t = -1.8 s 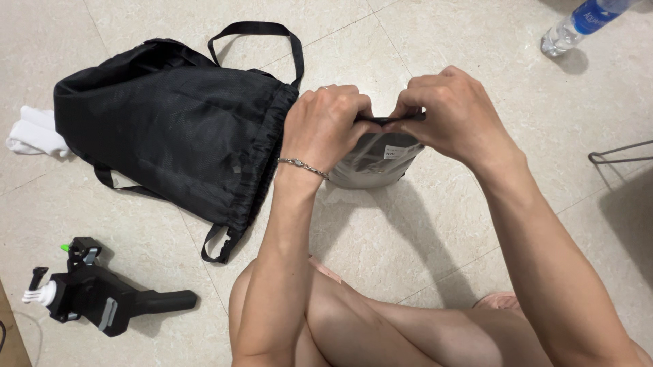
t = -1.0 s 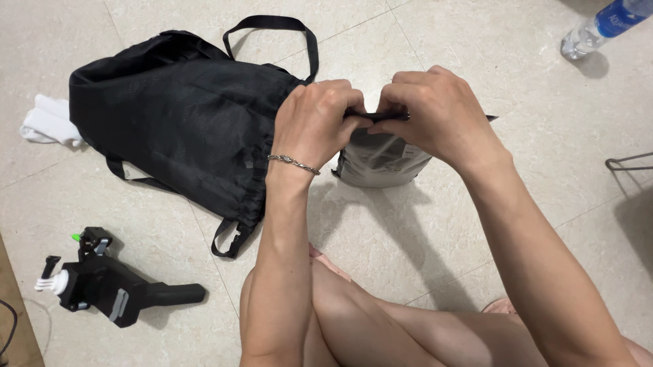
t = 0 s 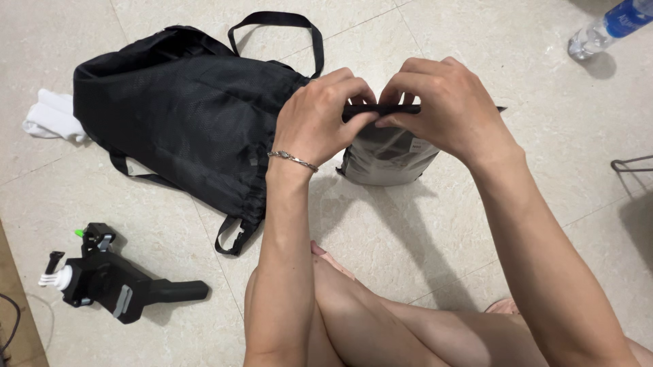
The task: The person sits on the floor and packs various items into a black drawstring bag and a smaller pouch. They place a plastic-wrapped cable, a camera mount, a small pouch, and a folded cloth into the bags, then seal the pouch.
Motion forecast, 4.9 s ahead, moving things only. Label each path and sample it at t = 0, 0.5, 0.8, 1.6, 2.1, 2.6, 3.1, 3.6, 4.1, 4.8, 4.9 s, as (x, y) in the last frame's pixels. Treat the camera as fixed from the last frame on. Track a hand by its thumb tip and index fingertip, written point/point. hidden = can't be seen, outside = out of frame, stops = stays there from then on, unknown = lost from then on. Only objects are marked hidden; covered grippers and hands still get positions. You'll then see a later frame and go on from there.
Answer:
black-edged plastic zip pouch: (388, 150) (387, 151) (389, 151) (394, 156) (407, 157) (407, 158) (417, 154) (416, 151) (392, 145) (357, 147) (355, 149)
left hand: (372, 117)/(365, 104) (376, 111)/(366, 104) (378, 111)/(368, 104) (383, 110)/(385, 109) (397, 110)/(402, 108) (399, 116)/(405, 113) (415, 120)/(417, 115) (412, 115)/(417, 112) (430, 121)/(437, 118) (434, 126)/(437, 129) (433, 128)/(437, 131)
right hand: (384, 126)/(393, 105) (382, 117)/(392, 101) (397, 123)/(406, 101) (398, 121)/(404, 106) (421, 120)/(427, 104) (423, 122)/(429, 107) (434, 123)/(442, 106) (448, 129)/(458, 104) (448, 129)/(460, 106) (449, 132)/(468, 112) (448, 135)/(469, 118)

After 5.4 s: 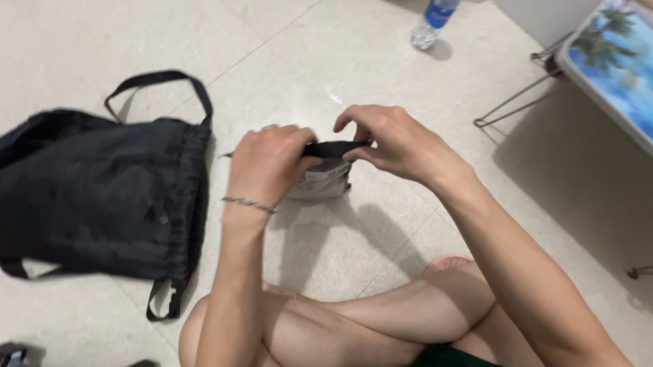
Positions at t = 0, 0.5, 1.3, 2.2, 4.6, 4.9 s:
black-edged plastic zip pouch: (320, 173) (452, 141) outside outside hidden hidden
left hand: (317, 159)/(308, 145) (387, 182)/(361, 94) outside outside (331, 350)/(263, 346) outside
right hand: (348, 156)/(344, 130) (529, 86)/(539, 74) outside outside (441, 211)/(440, 181) outside

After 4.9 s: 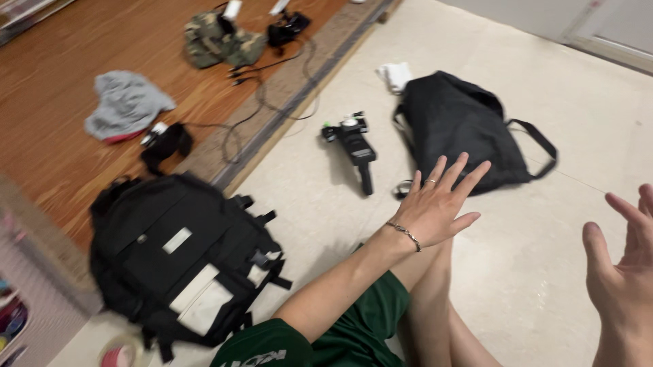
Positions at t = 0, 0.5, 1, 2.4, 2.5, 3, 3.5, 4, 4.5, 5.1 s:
black handheld gripper with green tips: (355, 147) (355, 147) (355, 147) (381, 77) (393, 74) (405, 107) (389, 120) (397, 119) stops
small black camera mount clip: hidden hidden hidden hidden hidden hidden (408, 190) (408, 190) (402, 200) (394, 148)
left hand: (476, 218)/(486, 164) (309, 202)/(286, 163) (254, 207)/(225, 178) (286, 51)/(271, 11) (286, 44)/(271, 14) (250, 90)/(230, 76) (243, 108)/(228, 98) (263, 105)/(250, 91) (281, 122)/(268, 101) (289, 135)/(279, 119)
right hand: (588, 226)/(606, 201) (468, 154)/(474, 126) (392, 125)/(403, 114) (379, 107)/(401, 94) (389, 106)/(410, 91) (396, 134)/(415, 125) (383, 145)/(402, 133) (399, 138)/(411, 125) (412, 217)/(399, 208) (398, 148)/(401, 142)

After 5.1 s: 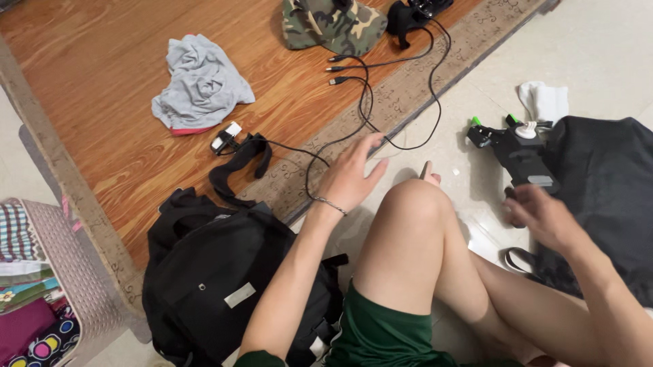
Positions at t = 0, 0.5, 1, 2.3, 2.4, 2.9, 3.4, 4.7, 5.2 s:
small black camera mount clip: (513, 216) (613, 227) hidden hidden hidden hidden hidden hidden hidden
left hand: (386, 160)/(379, 133) (533, 208)/(552, 175) outside unknown
right hand: (508, 204)/(513, 196) (581, 230)/(609, 213) outside unknown

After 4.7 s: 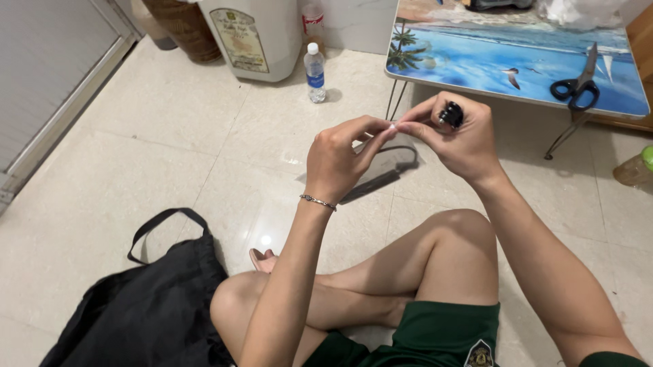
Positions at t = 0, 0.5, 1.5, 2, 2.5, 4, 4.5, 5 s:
small black camera mount clip: (451, 114) (480, 113) (402, 156) (374, 155) (357, 162) (356, 162) (367, 155) (397, 148)
clear zip bag with black cable: (380, 166) (385, 154) (349, 186) (343, 195) (337, 190) (365, 147) (371, 142) (394, 134)
left hand: (393, 134)/(389, 128) (360, 153)/(355, 152) (360, 161)/(358, 158) (353, 156)/(350, 155) (351, 151)/(348, 148) (350, 131)/(352, 131) (361, 121)/(364, 123) (380, 111)/(383, 113)
right hand: (407, 123)/(441, 131) (430, 116)/(467, 132) (380, 165)/(400, 157) (374, 166)/(367, 149) (367, 164)/(360, 151) (376, 129)/(373, 107) (385, 124)/(384, 112) (443, 115)/(443, 109)

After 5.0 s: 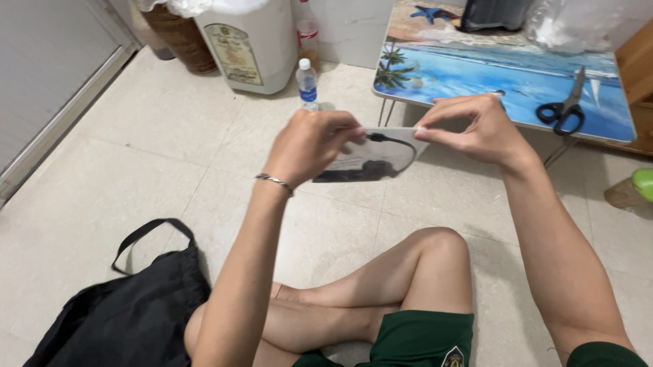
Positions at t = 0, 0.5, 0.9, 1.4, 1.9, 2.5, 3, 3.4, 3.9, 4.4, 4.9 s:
small black camera mount clip: (375, 168) (411, 152) (427, 90) hidden hidden hidden hidden hidden hidden hidden hidden
clear zip bag with black cable: (372, 155) (398, 137) (416, 70) (427, 27) (427, 37) (413, 28) hidden hidden hidden hidden hidden
left hand: (358, 133)/(361, 134) (386, 110)/(385, 113) (385, 78)/(370, 38) (371, 93)/(364, 61) (355, 109)/(350, 80) (287, 178)/(252, 139) outside outside unknown
right hand: (421, 136)/(421, 130) (429, 148)/(421, 138) (448, 76)/(442, 76) (445, 27)/(444, 33) (445, 34)/(448, 36) (368, 53)/(371, 24) (132, 247)/(89, 214) outside outside outside outside

